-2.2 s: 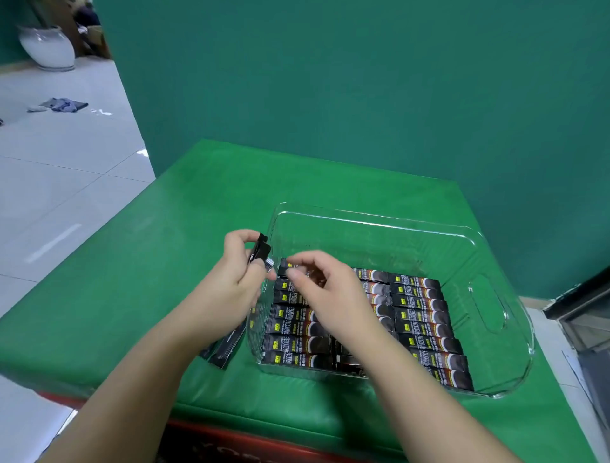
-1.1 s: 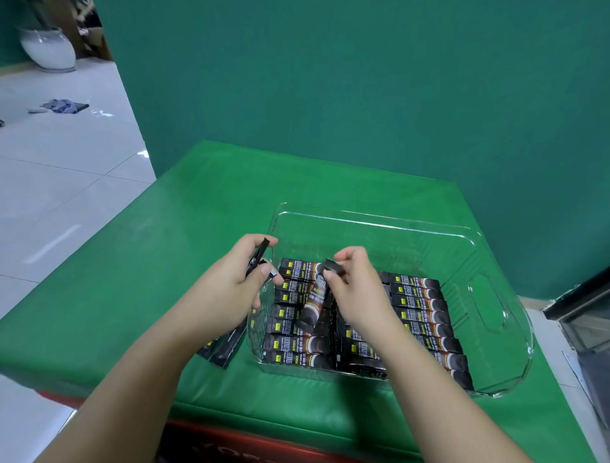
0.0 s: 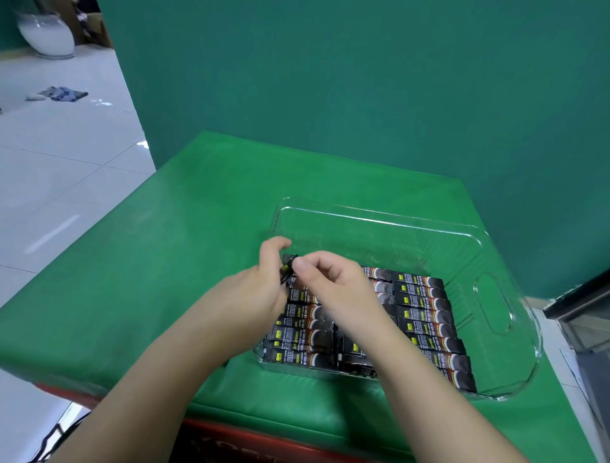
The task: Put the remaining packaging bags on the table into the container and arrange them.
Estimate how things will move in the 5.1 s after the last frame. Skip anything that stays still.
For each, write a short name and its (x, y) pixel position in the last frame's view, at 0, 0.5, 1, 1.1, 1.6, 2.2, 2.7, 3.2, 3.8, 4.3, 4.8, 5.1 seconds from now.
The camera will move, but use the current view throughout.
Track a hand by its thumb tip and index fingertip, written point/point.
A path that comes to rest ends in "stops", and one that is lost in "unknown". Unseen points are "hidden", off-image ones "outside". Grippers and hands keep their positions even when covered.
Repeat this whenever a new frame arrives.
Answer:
black coffee sachet: (287, 268) (327, 292) (279, 341) (278, 340) (291, 339) (298, 340) stops
black coffee sachet: hidden (256, 265) (260, 273) (260, 272) (257, 272) (274, 292) (342, 271) (337, 250) (281, 326) (314, 262) (293, 281) (298, 282)
black coffee sachet: hidden hidden hidden hidden hidden hidden (238, 297) (238, 297) (239, 298) (234, 304) (241, 302) (234, 283)
black coffee sachet: (228, 350) (228, 350) (228, 350) (228, 350) (228, 350) (228, 350) (228, 350) (235, 318) (233, 317) (231, 330) hidden hidden
left hand: (284, 278)/(291, 239) (271, 267)/(268, 233) (271, 278)/(273, 246) (271, 277)/(273, 247) (269, 270)/(275, 246) (281, 252)/(287, 224) (222, 264)/(227, 243) (247, 327)/(236, 297) (245, 327)/(241, 306) (233, 320)/(227, 304) (241, 312)/(227, 302) (225, 302)/(223, 307)
right hand: (288, 261)/(293, 279) (342, 274)/(346, 281) (273, 333)/(272, 328) (274, 332)/(273, 323) (298, 331)/(290, 320) (282, 310)/(282, 291) (351, 271)/(350, 273) (336, 249)/(339, 244) (293, 302)/(289, 304) (306, 248)/(304, 249) (287, 282)/(294, 254) (311, 274)/(308, 268)

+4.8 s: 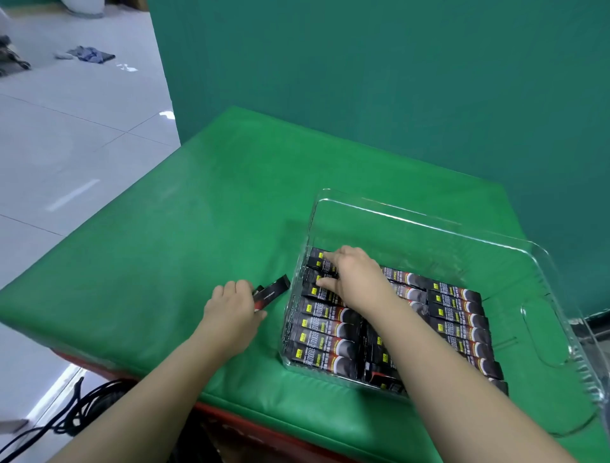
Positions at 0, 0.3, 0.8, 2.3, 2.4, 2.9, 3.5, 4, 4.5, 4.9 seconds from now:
black coffee sachet: (267, 295) (263, 275) (337, 254) (333, 258) (331, 258) (330, 258) (332, 257) (344, 260) stops
black coffee sachet: hidden hidden hidden (309, 250) (309, 250) (310, 251) (308, 251) (334, 278) (411, 333) (404, 341)
black coffee sachet: hidden hidden hidden hidden hidden hidden hidden hidden (387, 306) (372, 311)
left hand: (264, 304)/(250, 291) (249, 292)/(247, 297) (313, 267)/(343, 265) (313, 263)/(323, 251) (314, 263)/(324, 250) (313, 263)/(323, 251) (311, 262)/(319, 254) (314, 273)/(339, 250) (396, 318)/(405, 296) (379, 317)/(383, 291)
right hand: (316, 278)/(325, 249) (344, 273)/(340, 266) (352, 248)/(359, 214) (344, 244)/(338, 240) (343, 246)/(339, 244) (342, 259)/(343, 257) (351, 256)/(344, 253) (368, 296)/(350, 287) (399, 317)/(403, 313) (407, 311)/(411, 319)

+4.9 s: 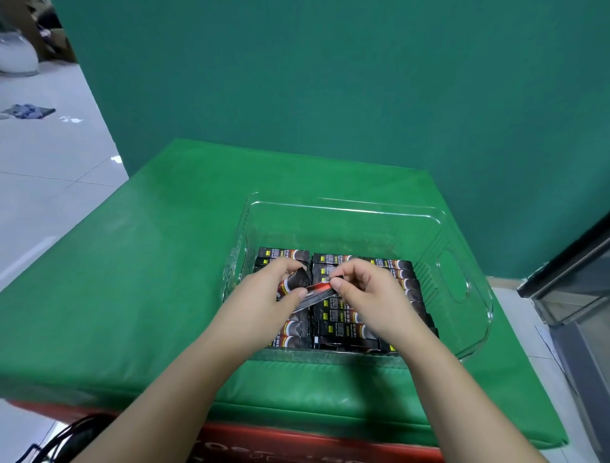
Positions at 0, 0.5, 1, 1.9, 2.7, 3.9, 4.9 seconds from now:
black coffee sachet: (314, 295) (308, 297) (338, 280) (302, 264) (277, 279) (301, 257) (277, 263)
black coffee sachet: (294, 282) (279, 260) (239, 231) (240, 236) stops
left hand: (304, 287)/(306, 266) (298, 275)/(295, 248) (257, 238)/(254, 217) (253, 243)/(252, 227) stops
right hand: (330, 279)/(329, 282) (295, 305)/(308, 311) (314, 269)/(328, 242) (327, 267)/(325, 267) (294, 275)/(295, 273) (307, 243)/(307, 244) (286, 260)/(286, 256)

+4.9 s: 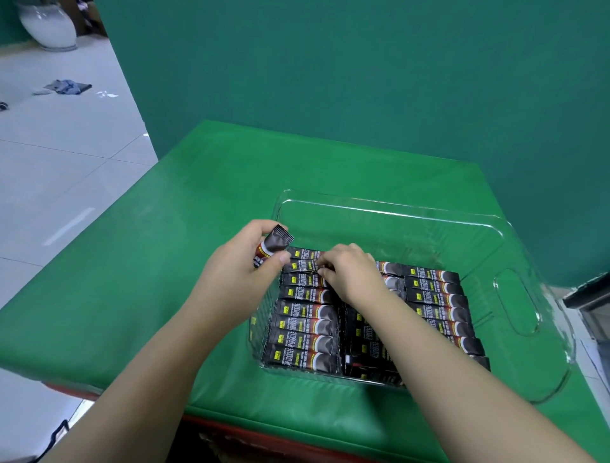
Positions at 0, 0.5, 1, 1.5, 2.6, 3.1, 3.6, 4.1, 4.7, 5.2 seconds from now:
black coffee sachet: (272, 245) (273, 243) (280, 237) (327, 269) (311, 265) (305, 263) (309, 264) (317, 267) stops
left hand: (287, 253)/(287, 236) (288, 251)/(289, 237) (282, 237)/(288, 212) (325, 267)/(329, 236) (286, 252)/(298, 220) (284, 251)/(296, 224) (281, 250)/(295, 224) (285, 250)/(299, 229) (285, 251)/(297, 226) (285, 251)/(294, 225)
right hand: (318, 265)/(317, 258) (313, 262)/(313, 255) (311, 238)/(302, 240) (342, 265)/(336, 265) (324, 258)/(327, 253) (313, 255)/(314, 254) (319, 265)/(313, 260) (386, 375)/(383, 363) (380, 350)/(378, 352) (377, 366)/(367, 352)

